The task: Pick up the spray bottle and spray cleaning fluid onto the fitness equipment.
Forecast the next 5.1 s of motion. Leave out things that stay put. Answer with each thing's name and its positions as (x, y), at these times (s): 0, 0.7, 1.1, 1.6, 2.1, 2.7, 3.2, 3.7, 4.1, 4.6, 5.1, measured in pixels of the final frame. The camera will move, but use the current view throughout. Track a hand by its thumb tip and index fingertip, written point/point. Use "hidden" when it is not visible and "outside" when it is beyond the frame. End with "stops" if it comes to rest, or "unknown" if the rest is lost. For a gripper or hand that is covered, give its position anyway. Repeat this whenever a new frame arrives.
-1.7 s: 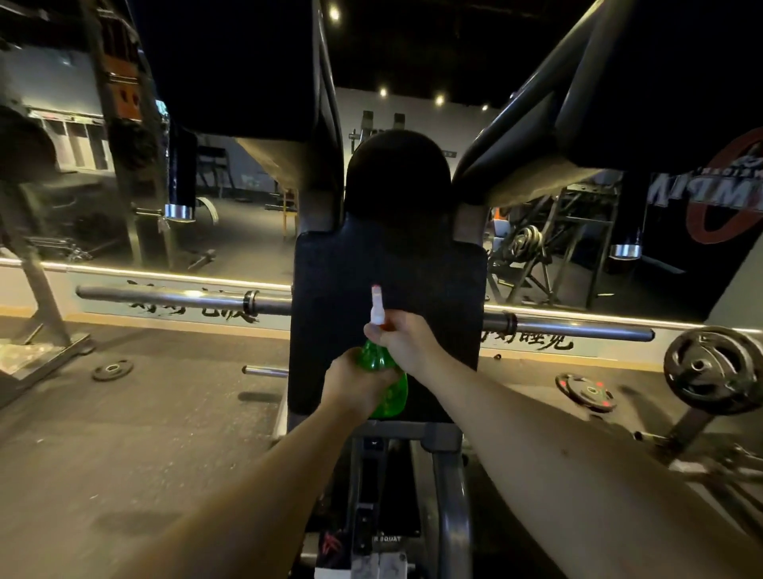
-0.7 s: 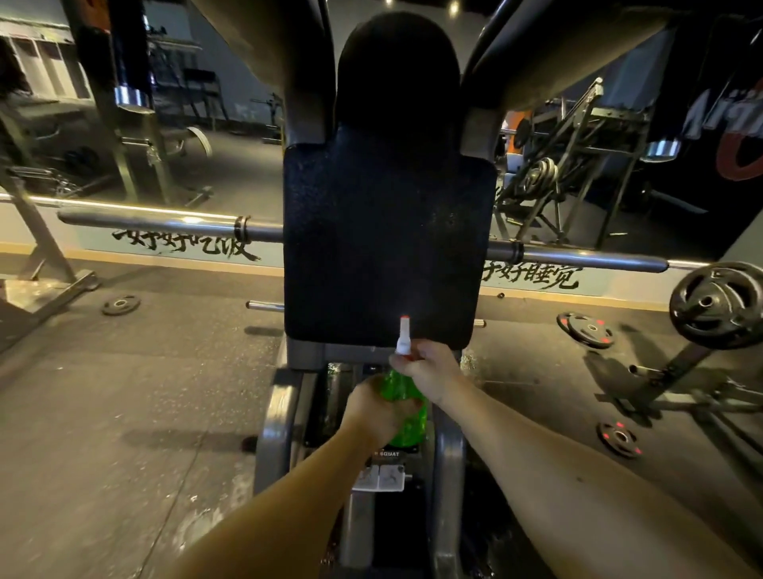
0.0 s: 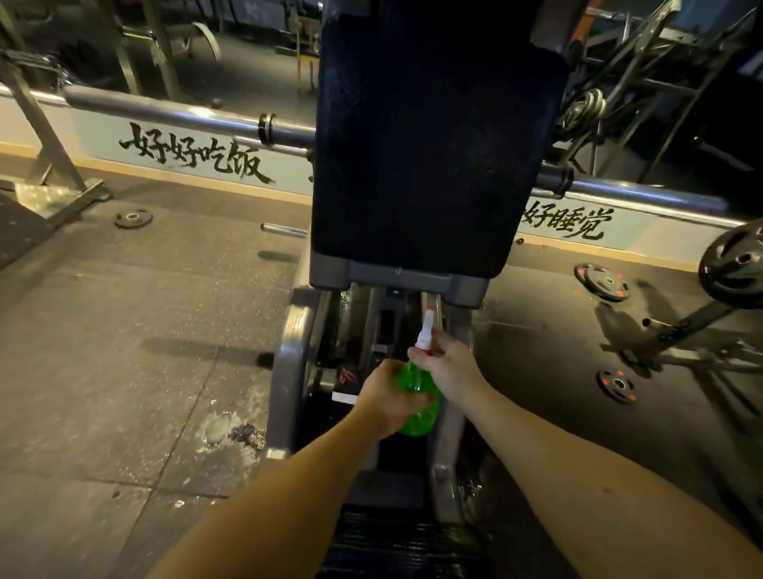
green spray bottle: (417, 389) (352, 546) outside outside outside outside outside outside outside outside outside
left hand: (434, 398)/(411, 371) (366, 552)/(347, 529) outside/(348, 567) outside outside outside outside outside outside outside outside
right hand: (406, 349)/(412, 342) (342, 513)/(348, 503) (343, 550)/(349, 542) outside outside outside outside outside outside outside outside

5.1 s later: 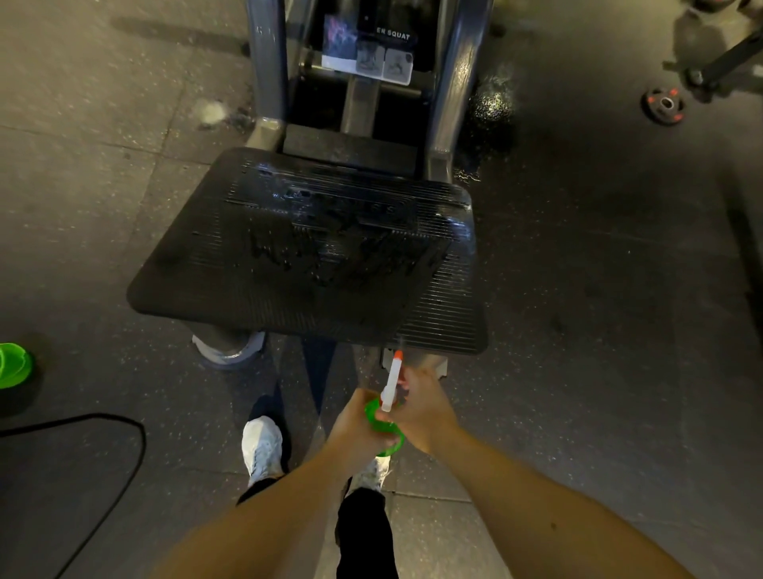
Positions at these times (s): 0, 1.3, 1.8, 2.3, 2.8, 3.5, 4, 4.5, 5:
green spray bottle: (384, 420) (353, 415) (338, 412) (315, 405) (273, 400) (162, 391) outside outside outside
left hand: (400, 441)/(385, 406) (372, 432)/(349, 400) (352, 426)/(332, 398) (326, 416)/(306, 390) (279, 407)/(258, 383) (149, 404)/(132, 381) outside outside unknown
right hand: (373, 414)/(389, 374) (338, 410)/(352, 366) (318, 406)/(335, 362) (291, 396)/(307, 362) (240, 388)/(257, 354) (106, 388)/(132, 336) outside outside unknown

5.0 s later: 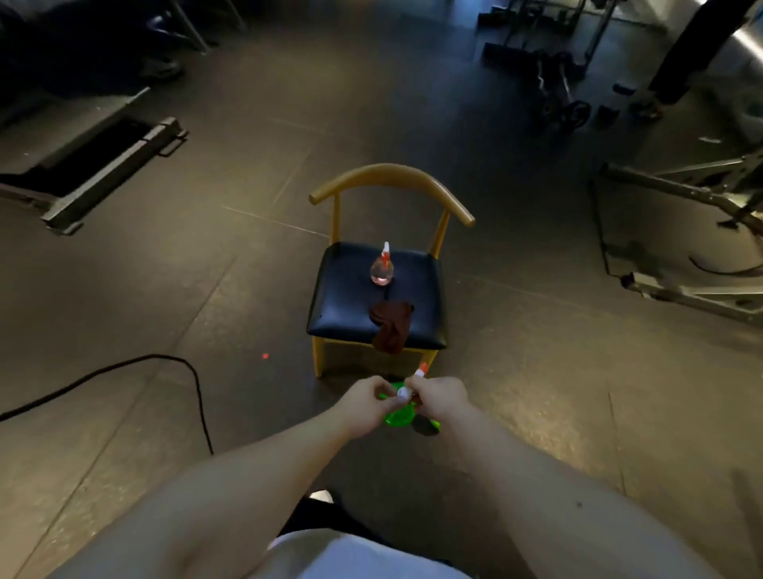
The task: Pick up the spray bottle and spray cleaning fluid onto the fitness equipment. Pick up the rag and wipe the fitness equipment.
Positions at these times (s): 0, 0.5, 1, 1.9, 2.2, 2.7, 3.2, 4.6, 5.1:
green spray bottle: (401, 406) (368, 301) (351, 267) (356, 276) (356, 276) (356, 276) (356, 276) hidden hidden
dark red rag: (391, 325) (391, 325) (391, 325) (388, 318) (390, 320) (406, 309) (420, 284) outside outside
left hand: (409, 397)/(396, 396) (371, 284)/(370, 288) (352, 260)/(352, 261) (376, 314)/(367, 315) (397, 304)/(372, 320) (409, 293)/(406, 296) (419, 267)/(417, 267) outside outside
right hand: (401, 386)/(407, 397) (364, 277)/(370, 286) (349, 248)/(351, 255) (400, 304)/(412, 301) (397, 316)/(397, 315) (413, 293)/(411, 311) (455, 286)/(454, 288) outside outside

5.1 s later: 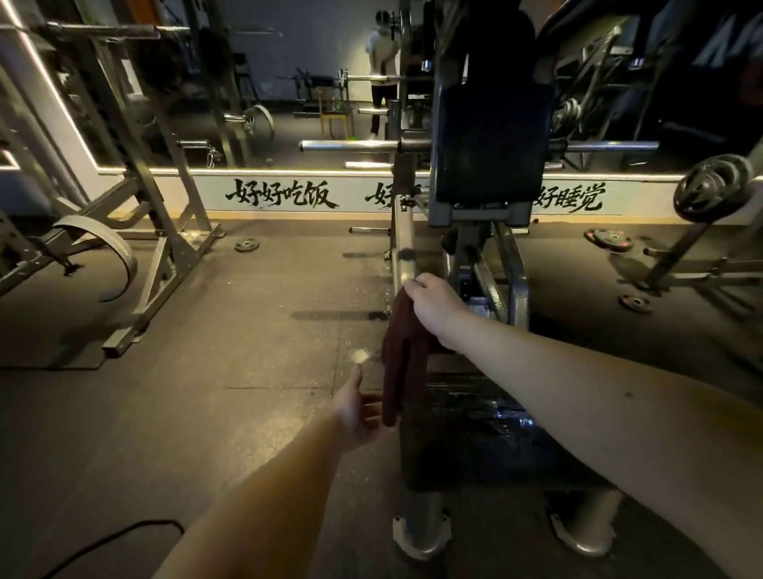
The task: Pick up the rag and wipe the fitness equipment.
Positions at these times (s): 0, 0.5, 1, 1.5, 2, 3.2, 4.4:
dark red rag: (407, 356) (419, 345) (421, 356) (413, 357) (383, 338) (307, 288) (398, 53)
left hand: (362, 371)/(387, 405) (383, 382)/(392, 404) (361, 380)/(369, 382) (349, 339)/(350, 348) (344, 291)/(338, 299) (314, 265)/(310, 236) (391, 43)/(394, 42)
right hand: (408, 279)/(401, 295) (432, 275)/(426, 283) (444, 271)/(437, 283) (452, 302)/(455, 311) (436, 324)/(437, 323) (331, 237)/(324, 241) (415, 46)/(412, 44)

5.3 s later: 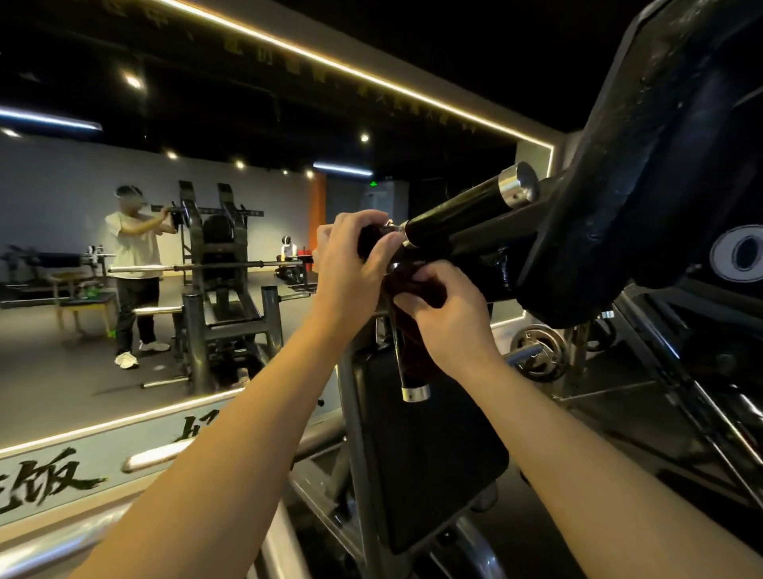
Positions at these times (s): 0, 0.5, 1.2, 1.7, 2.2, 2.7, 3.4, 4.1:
dark red rag: (411, 304) (404, 298) (407, 300) (416, 296) (435, 398) (371, 346) (389, 383) (391, 377)
left hand: (394, 231)/(390, 219) (377, 233)/(386, 219) (375, 232)/(384, 216) (376, 234)/(384, 220) (371, 280)/(363, 242) (370, 328)/(360, 307) (396, 380)/(390, 370) (398, 377)/(392, 361)
right hand: (400, 294)/(408, 282) (397, 272)/(408, 255) (401, 281)/(409, 262) (413, 288)/(419, 261) (433, 381)/(434, 353) (397, 326)/(375, 302) (437, 356)/(404, 323) (419, 354)/(418, 326)

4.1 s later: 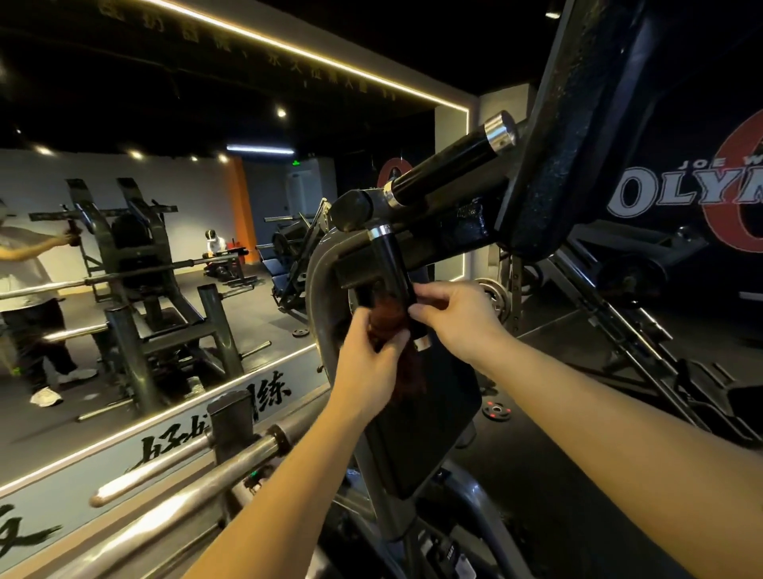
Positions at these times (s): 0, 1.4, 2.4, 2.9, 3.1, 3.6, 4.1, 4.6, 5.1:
dark red rag: (395, 334) (417, 224) (396, 248) (436, 319) (454, 261) (371, 137) (365, 185) (368, 183) (428, 139)
left hand: (402, 332)/(394, 319) (351, 200)/(336, 187) (362, 209)/(350, 191) (364, 208)/(349, 190) (364, 207)/(349, 190) (343, 210)/(335, 188) (333, 215)/(326, 205) (333, 215)/(320, 192) (349, 188)/(348, 177)
right hand: (417, 308)/(410, 283) (403, 224)/(403, 208) (383, 264)/(387, 245) (439, 306)/(426, 297) (453, 247)/(440, 229) (368, 139)/(366, 143) (355, 188)/(368, 200) (359, 183)/(367, 195) (430, 107)/(435, 121)

